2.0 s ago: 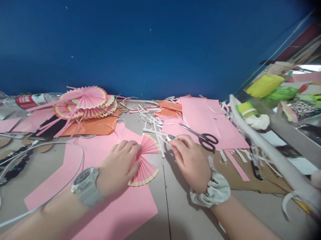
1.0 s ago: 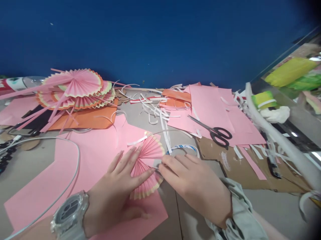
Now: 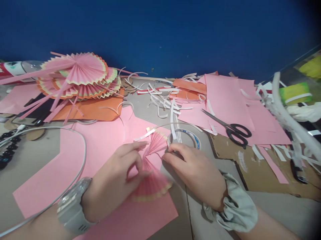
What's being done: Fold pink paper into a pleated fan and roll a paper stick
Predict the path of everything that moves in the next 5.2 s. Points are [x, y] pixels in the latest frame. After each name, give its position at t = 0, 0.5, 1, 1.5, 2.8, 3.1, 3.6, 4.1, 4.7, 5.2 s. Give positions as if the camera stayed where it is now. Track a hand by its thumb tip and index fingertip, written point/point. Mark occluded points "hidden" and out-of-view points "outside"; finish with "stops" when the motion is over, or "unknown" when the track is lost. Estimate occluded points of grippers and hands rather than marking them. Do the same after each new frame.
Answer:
pink pleated paper fan with yellow edge: [151, 162] [153, 150] [164, 147] [160, 146] [170, 151] [171, 151] [172, 150] [173, 150] [173, 150] [175, 151]
thin roll of white tape: [184, 141] [196, 139] [202, 138] [217, 136] [198, 148] hidden hidden hidden hidden hidden
left hand: [144, 169]/[141, 171] [154, 158]/[146, 156] [163, 156]/[153, 162] [157, 148]/[155, 163] [164, 165]/[167, 172] [161, 166]/[164, 173] [167, 165]/[164, 174] [165, 164]/[164, 174] [169, 161]/[167, 176] [170, 163]/[171, 178]
right hand: [173, 161]/[166, 158] [183, 155]/[174, 154] [188, 155]/[182, 153] [213, 150]/[210, 149] [189, 163]/[187, 167] [190, 164]/[186, 167] [191, 166]/[185, 166] [192, 163]/[183, 163] [193, 160]/[190, 163] [191, 158]/[191, 162]

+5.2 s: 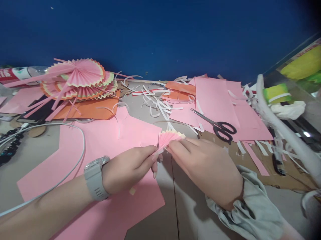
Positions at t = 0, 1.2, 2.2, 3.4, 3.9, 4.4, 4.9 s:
pink pleated paper fan with yellow edge: [162, 145] [156, 147] [153, 149] [155, 154] [157, 150] [159, 153] [159, 154]
left hand: [157, 155]/[158, 169] [157, 152]/[153, 172] [155, 153]/[148, 168] [160, 157]/[153, 168] [158, 153]/[158, 170] [165, 164]/[166, 166] [161, 171]/[162, 173]
right hand: [176, 150]/[176, 154] [172, 153]/[172, 152] [179, 152]/[178, 156] [173, 158]/[172, 159] [176, 154]/[173, 157] [174, 153]/[174, 159] [172, 155]/[173, 159]

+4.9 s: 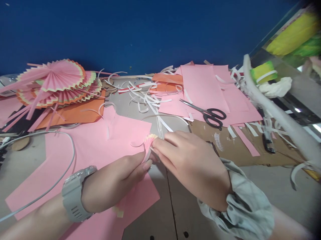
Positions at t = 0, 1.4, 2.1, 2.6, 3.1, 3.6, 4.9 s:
pink pleated paper fan with yellow edge: [147, 151] [147, 151] [144, 152] [144, 154] [140, 155] [139, 151] [140, 165]
left hand: [150, 167]/[153, 168] [149, 159]/[155, 164] [142, 154]/[146, 169] [142, 157]/[146, 172] [149, 161]/[141, 172] [149, 155]/[149, 163] [151, 167]/[142, 186]
right hand: [160, 150]/[162, 154] [160, 149]/[160, 151] [166, 148]/[165, 150] [164, 151]/[163, 155] [168, 147]/[164, 155] [169, 145]/[163, 151] [161, 153]/[158, 159]

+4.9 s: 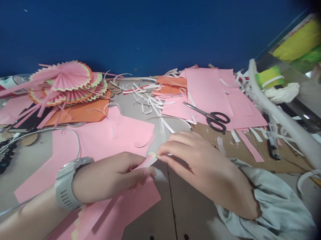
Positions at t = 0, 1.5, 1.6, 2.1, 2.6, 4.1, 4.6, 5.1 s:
pink pleated paper fan with yellow edge: [143, 165] [150, 159] [150, 159] [150, 163] [151, 160] [151, 162] [154, 163] [155, 166]
thin roll of white tape: [168, 148] [171, 137] [171, 135] [167, 133] [162, 135] stops
black-handled scissors: [209, 117] [209, 117] [209, 117] [209, 117] [209, 117] [194, 172] hidden hidden
left hand: [154, 167]/[144, 186] [159, 151]/[166, 168] [159, 152]/[167, 168] [158, 153]/[171, 165] [156, 152]/[163, 166] [156, 156]/[162, 170] [157, 162]/[168, 166] [158, 165]/[166, 172]
right hand: [164, 154]/[161, 160] [172, 147]/[164, 146] [172, 146]/[163, 142] [174, 138]/[158, 123] [181, 130]/[174, 125] [212, 197]/[213, 186] unknown

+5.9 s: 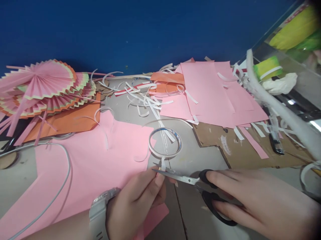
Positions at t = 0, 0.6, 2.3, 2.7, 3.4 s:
left hand: [162, 173]/[168, 193] [162, 173]/[174, 187] [164, 174]/[162, 198] [163, 176]/[177, 188] [164, 176]/[179, 191]
right hand: [215, 194]/[214, 193] [212, 194]/[215, 191] [214, 203]/[212, 188] [215, 197]/[219, 186] [213, 197]/[220, 192]

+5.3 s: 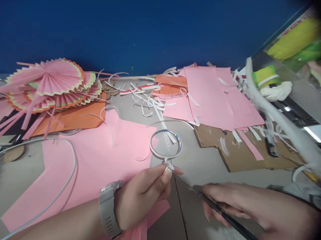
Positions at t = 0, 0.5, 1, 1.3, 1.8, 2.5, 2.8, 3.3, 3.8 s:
pink pleated paper fan with yellow edge: [166, 175] [167, 175] [169, 179] [169, 178] [159, 169] [163, 183] [159, 181] [146, 177] [151, 181]
thin roll of white tape: [166, 144] [166, 144] [166, 144] [166, 144] [179, 142] [188, 161] [179, 158] [194, 144] [183, 130]
left hand: [169, 170]/[182, 175] [171, 171]/[183, 174] [172, 177]/[183, 176] [170, 176]/[183, 178] [161, 162]/[172, 176] [166, 177]/[180, 187] [162, 171]/[174, 185] [151, 154]/[166, 160] [157, 156]/[174, 161]

